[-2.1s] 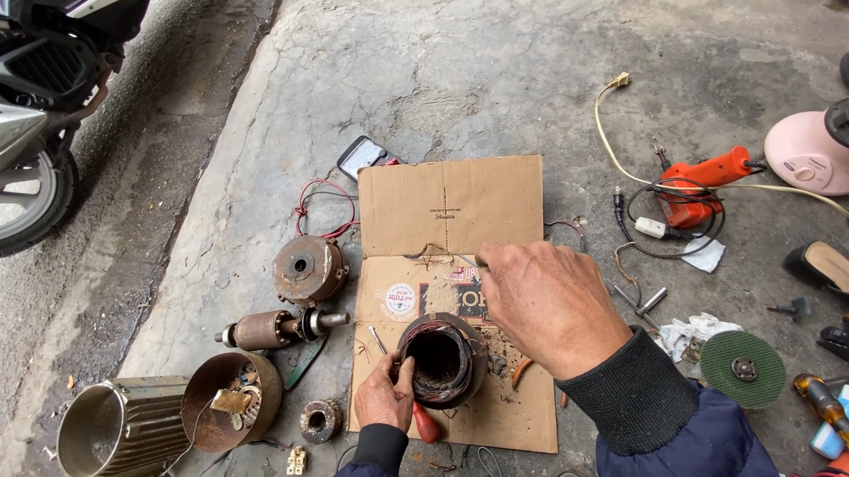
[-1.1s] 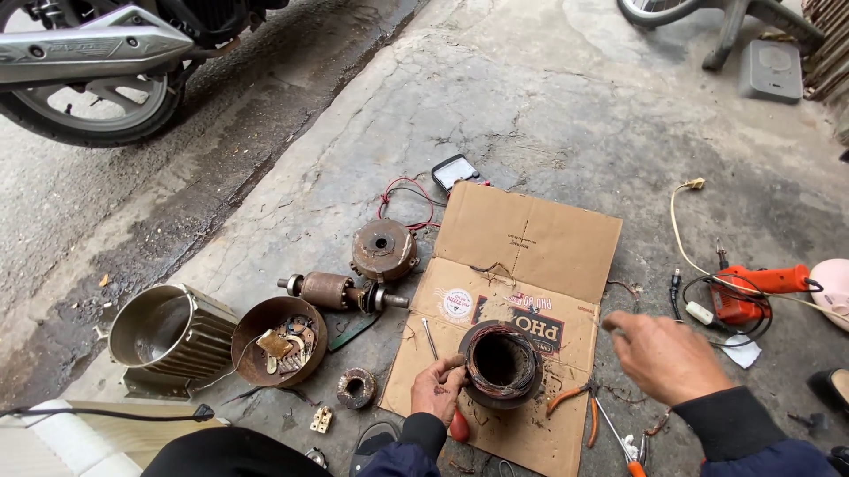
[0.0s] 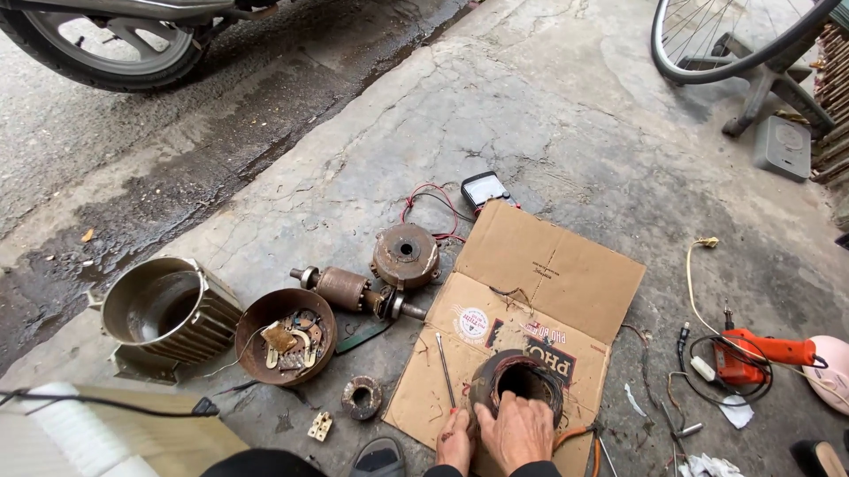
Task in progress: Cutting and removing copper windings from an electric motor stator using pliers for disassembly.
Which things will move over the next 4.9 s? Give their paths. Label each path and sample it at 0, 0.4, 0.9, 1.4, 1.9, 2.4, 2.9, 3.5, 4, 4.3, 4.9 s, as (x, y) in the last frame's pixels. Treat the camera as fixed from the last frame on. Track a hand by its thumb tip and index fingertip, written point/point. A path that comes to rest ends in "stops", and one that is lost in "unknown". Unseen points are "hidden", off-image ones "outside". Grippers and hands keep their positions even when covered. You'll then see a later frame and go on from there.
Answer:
motor stator with copper windings: (517, 392) (521, 396) (551, 401) (532, 397) (525, 384) stops
left hand: (462, 411)/(466, 406) (464, 405)/(475, 404) (529, 392)/(521, 397) (530, 405)/(528, 391) (525, 389)/(524, 382) (477, 388)/(475, 374) (483, 392)/(479, 387) (484, 386)/(482, 382) (482, 385)/(482, 379) (488, 377)/(487, 375) (481, 374)/(490, 385)
right hand: (483, 403)/(509, 412) (489, 401)/(508, 415) (587, 387)/(584, 407) (577, 380)/(562, 380) (553, 364)/(587, 368) (550, 364)/(565, 362) stops

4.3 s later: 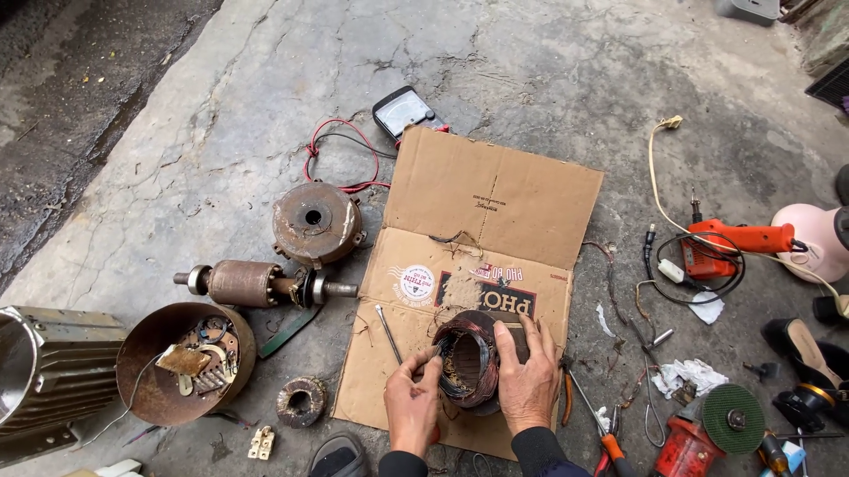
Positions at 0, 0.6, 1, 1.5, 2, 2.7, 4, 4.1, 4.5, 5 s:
left hand: (435, 361)/(437, 354) (428, 356)/(441, 364) (432, 368)/(439, 373) (434, 363)/(444, 357) (434, 360)/(445, 359) (433, 388)/(443, 387) (429, 390)/(422, 384) (426, 399)/(427, 392) unknown
right hand: (497, 332)/(522, 317) (500, 333)/(523, 318) (501, 334)/(523, 321) (502, 335)/(523, 322) (495, 333)/(524, 318) (471, 336)/(494, 309) (477, 364)/(526, 339) (455, 384)/(508, 348) (437, 395)/(484, 354) (487, 374)/(514, 325)

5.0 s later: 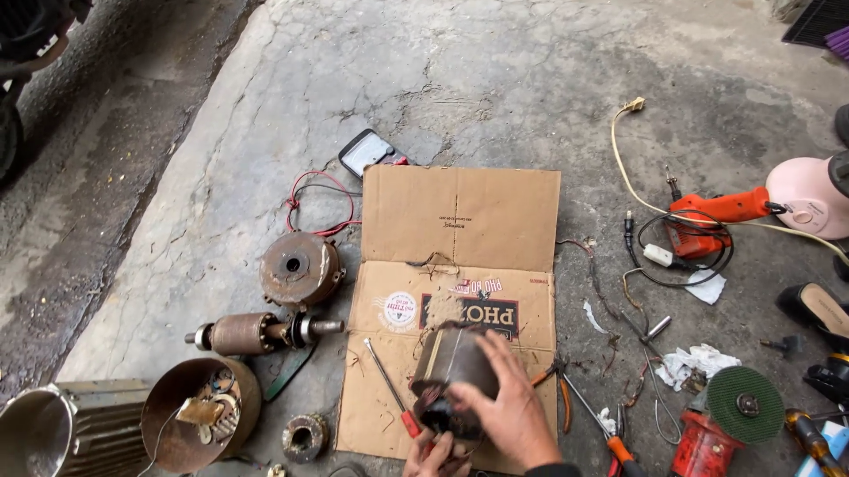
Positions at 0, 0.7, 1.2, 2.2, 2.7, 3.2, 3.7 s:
motor stator with copper windings: (455, 378) (466, 377) (465, 376) (459, 382) (455, 379) (471, 337) (458, 439)
long red-handled screwdriver: (397, 399) (397, 399) (397, 399) (404, 395) (394, 377) (432, 356) (514, 396)
left hand: (442, 439)/(439, 429) (458, 424)/(448, 420) (457, 425)/(446, 413) (427, 434)/(409, 433) (412, 416)/(406, 410) (446, 420)/(435, 397) (517, 420)/(509, 392)
right hand: (454, 388)/(481, 337) (476, 369)/(490, 332) (473, 371)/(489, 332) (472, 370)/(489, 333) (463, 361)/(480, 326) (489, 289)/(490, 294) (503, 368)/(500, 357)

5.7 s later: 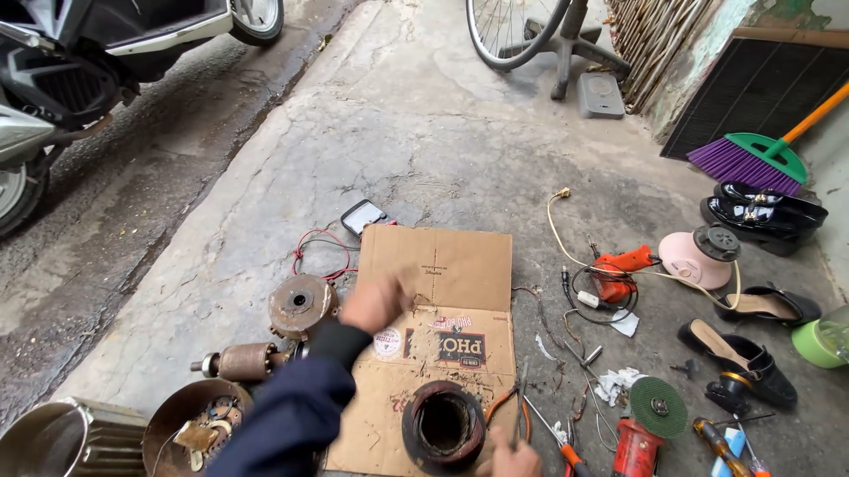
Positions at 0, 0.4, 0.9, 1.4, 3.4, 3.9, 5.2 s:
motor stator with copper windings: (443, 427) (443, 427) (443, 427) (441, 405) (429, 418) stops
long red-handled screwdriver: (517, 417) (558, 391) (516, 383) (516, 383) outside (451, 451) hidden
left hand: (409, 300)/(412, 272) (337, 267)/(319, 237) (413, 456)/(403, 430) (422, 427)/(419, 430) (410, 432)/(407, 420) (419, 426)/(393, 411) (407, 450)/(408, 427)
right hand: (497, 429)/(519, 448) (556, 409)/(575, 398) (535, 403)/(542, 388) (493, 406)/(518, 423) outside (439, 471)/outside unknown

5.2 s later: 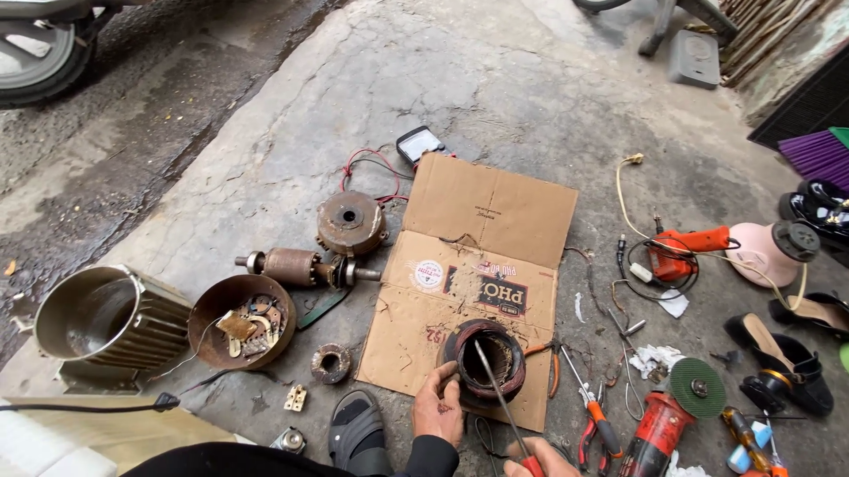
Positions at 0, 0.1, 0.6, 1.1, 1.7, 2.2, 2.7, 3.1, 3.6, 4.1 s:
long red-handled screwdriver: hidden hidden hidden (496, 436) (499, 378) (481, 355) (517, 385) (482, 352) (489, 344) (513, 351)
left hand: (453, 388)/(455, 368) (456, 393)/(456, 381) (475, 402)/(481, 403) (480, 400)/(485, 400) (454, 390)/(460, 373) (457, 395)/(465, 376) (458, 381)/(462, 367) (451, 398)/(464, 373) (457, 376)/(452, 345) (464, 367)/(454, 340)

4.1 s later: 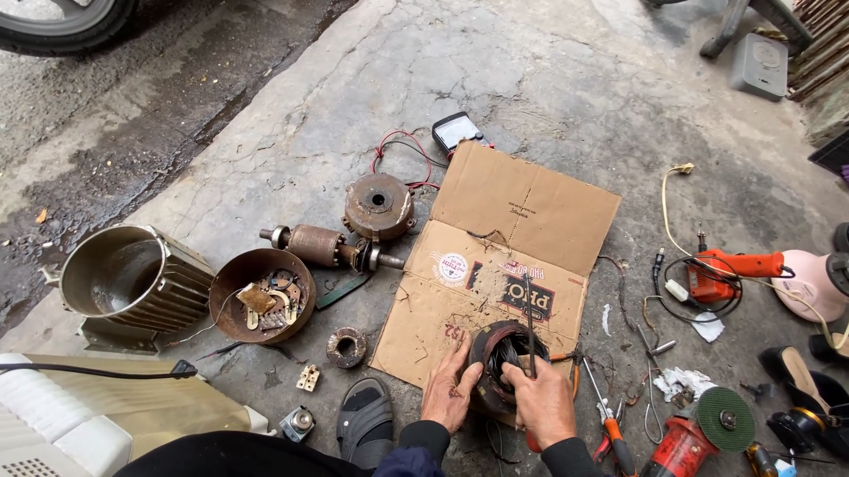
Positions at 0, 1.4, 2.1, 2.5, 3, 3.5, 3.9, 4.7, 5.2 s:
long red-handled screwdriver: (532, 358) (495, 344) (528, 353) (625, 309) (605, 353) (545, 409) (521, 426) (510, 435) (551, 429)
left hand: (478, 368)/(470, 338) (471, 367)/(465, 340) (472, 367)/(461, 341) (481, 376)/(463, 339) (477, 364)/(471, 351) (476, 384)/(464, 355) (475, 375)/(462, 356) (485, 365)/(482, 344) (485, 367)/(481, 349)
right hand: (507, 372)/(509, 381) (501, 367)/(504, 370) (507, 359)/(512, 353) (619, 352)/(622, 321) (622, 380)/(633, 386) (584, 437)/(577, 435) (544, 471)/(539, 438) (521, 475)/(518, 444) (563, 475)/(558, 443)

